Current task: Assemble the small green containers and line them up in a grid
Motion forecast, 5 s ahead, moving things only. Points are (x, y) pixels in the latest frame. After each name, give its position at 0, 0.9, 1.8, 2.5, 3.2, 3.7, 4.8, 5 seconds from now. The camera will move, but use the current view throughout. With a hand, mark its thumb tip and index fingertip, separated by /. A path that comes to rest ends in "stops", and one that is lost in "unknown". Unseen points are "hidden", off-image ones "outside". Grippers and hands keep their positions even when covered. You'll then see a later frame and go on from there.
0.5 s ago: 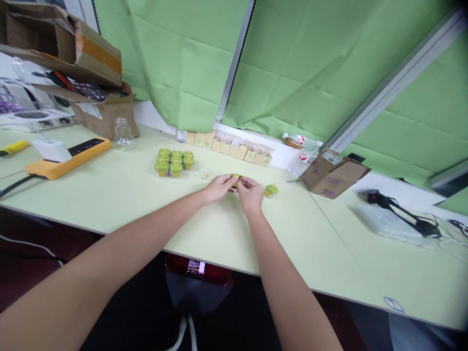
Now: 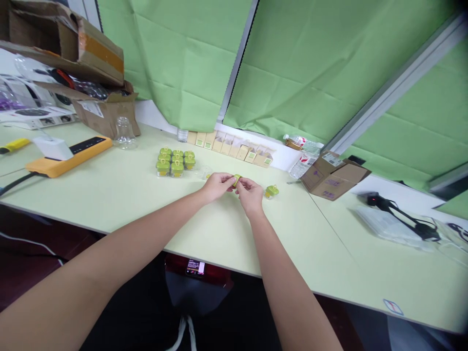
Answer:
left hand: (241, 179)/(240, 181) (234, 184)/(234, 183) (226, 189)/(228, 188) (229, 186)/(230, 187) (230, 185)/(232, 184) (229, 184)/(233, 182) (230, 179)/(232, 182) (233, 176)/(233, 178)

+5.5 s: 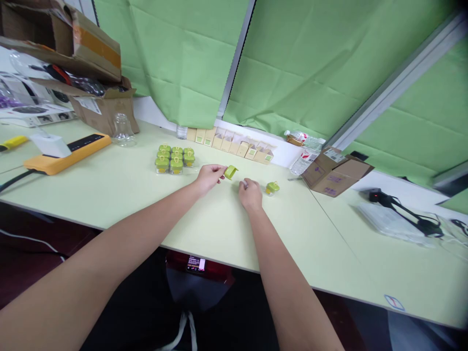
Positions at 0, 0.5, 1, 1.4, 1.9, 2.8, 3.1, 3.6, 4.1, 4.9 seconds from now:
right hand: (244, 182)/(246, 176) (237, 178)/(242, 176) (238, 177)/(236, 174) (233, 181)/(238, 174) (239, 176)/(240, 175) (234, 177)/(237, 174) stops

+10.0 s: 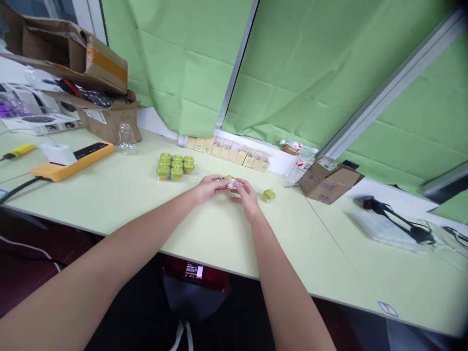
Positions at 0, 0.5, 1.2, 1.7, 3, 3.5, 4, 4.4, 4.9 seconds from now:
green container lid: (230, 179) (226, 185) (224, 180) (225, 182) (227, 185) (228, 186) (230, 191) (230, 195) (235, 193)
small white insert: (232, 184) (230, 189) (229, 183) (230, 184) (231, 188) (232, 190) (234, 194) (235, 196) (235, 198)
left hand: (230, 180)/(228, 181) (227, 180)/(226, 184) (228, 178)/(226, 181) (229, 181)/(227, 182) (229, 183)/(227, 185) (229, 183)/(227, 186) (231, 186)/(229, 189) (230, 187)/(230, 190) (216, 176)/(219, 171)
right hand: (236, 182)/(234, 181) (230, 186)/(229, 185) (233, 188)/(232, 182) (232, 190)/(230, 182) (255, 190)/(254, 192) unknown

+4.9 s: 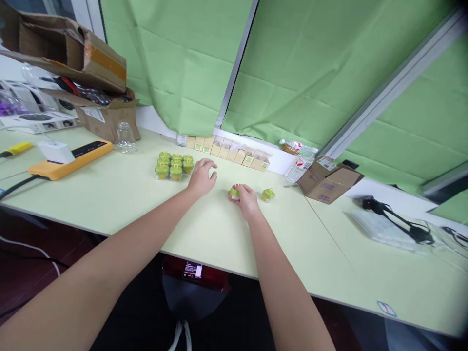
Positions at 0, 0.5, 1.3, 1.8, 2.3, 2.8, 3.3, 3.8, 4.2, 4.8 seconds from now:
green container lid: (234, 192) (237, 188) (228, 191) (228, 190) (255, 194) (280, 198) (275, 198) stops
small clear plastic cup: (210, 175) (219, 187) (225, 197) (228, 197) (243, 199) (258, 202) (274, 204) stops
green container lid: (188, 164) (188, 164) (188, 164) (188, 164) (188, 164) (188, 164) (188, 164) (186, 164) (201, 173) (227, 190)
small clear plastic cup: (188, 170) (188, 170) (188, 170) (188, 170) (188, 170) (188, 170) hidden hidden hidden (226, 195)
left hand: (216, 175)/(218, 170) (219, 190)/(227, 177) (230, 201)/(230, 191) (232, 194)/(233, 192) (227, 192)/(226, 186) (226, 191)/(226, 187) (207, 172)/(209, 165) (197, 175)/(199, 170) unknown
right hand: (234, 185)/(235, 188) (240, 181)/(238, 182) (229, 186)/(227, 186) (228, 187)/(227, 188) (260, 193)/(260, 192) (279, 196)/(280, 196) (249, 187)/(246, 187) (244, 189)/(241, 192) (241, 189)/(239, 191) (229, 189)/(228, 189)

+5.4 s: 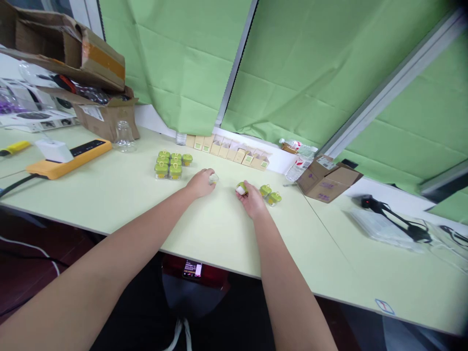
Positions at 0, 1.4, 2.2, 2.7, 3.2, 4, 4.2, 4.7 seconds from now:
green container lid: (243, 187) (227, 191) (226, 187) (225, 185) (226, 183) (232, 181) stops
left hand: (215, 185)/(216, 175) (234, 196)/(244, 188) (231, 196)/(234, 183) (224, 193)/(230, 181) (227, 191)/(231, 177) (229, 188)/(235, 175) (227, 186)/(234, 180) (225, 186)/(229, 190)
right hand: (244, 182)/(246, 184) (230, 191)/(230, 193) (233, 189)/(230, 189) (236, 192)/(234, 184) (232, 190)/(232, 183) (232, 182)/(233, 183) stops

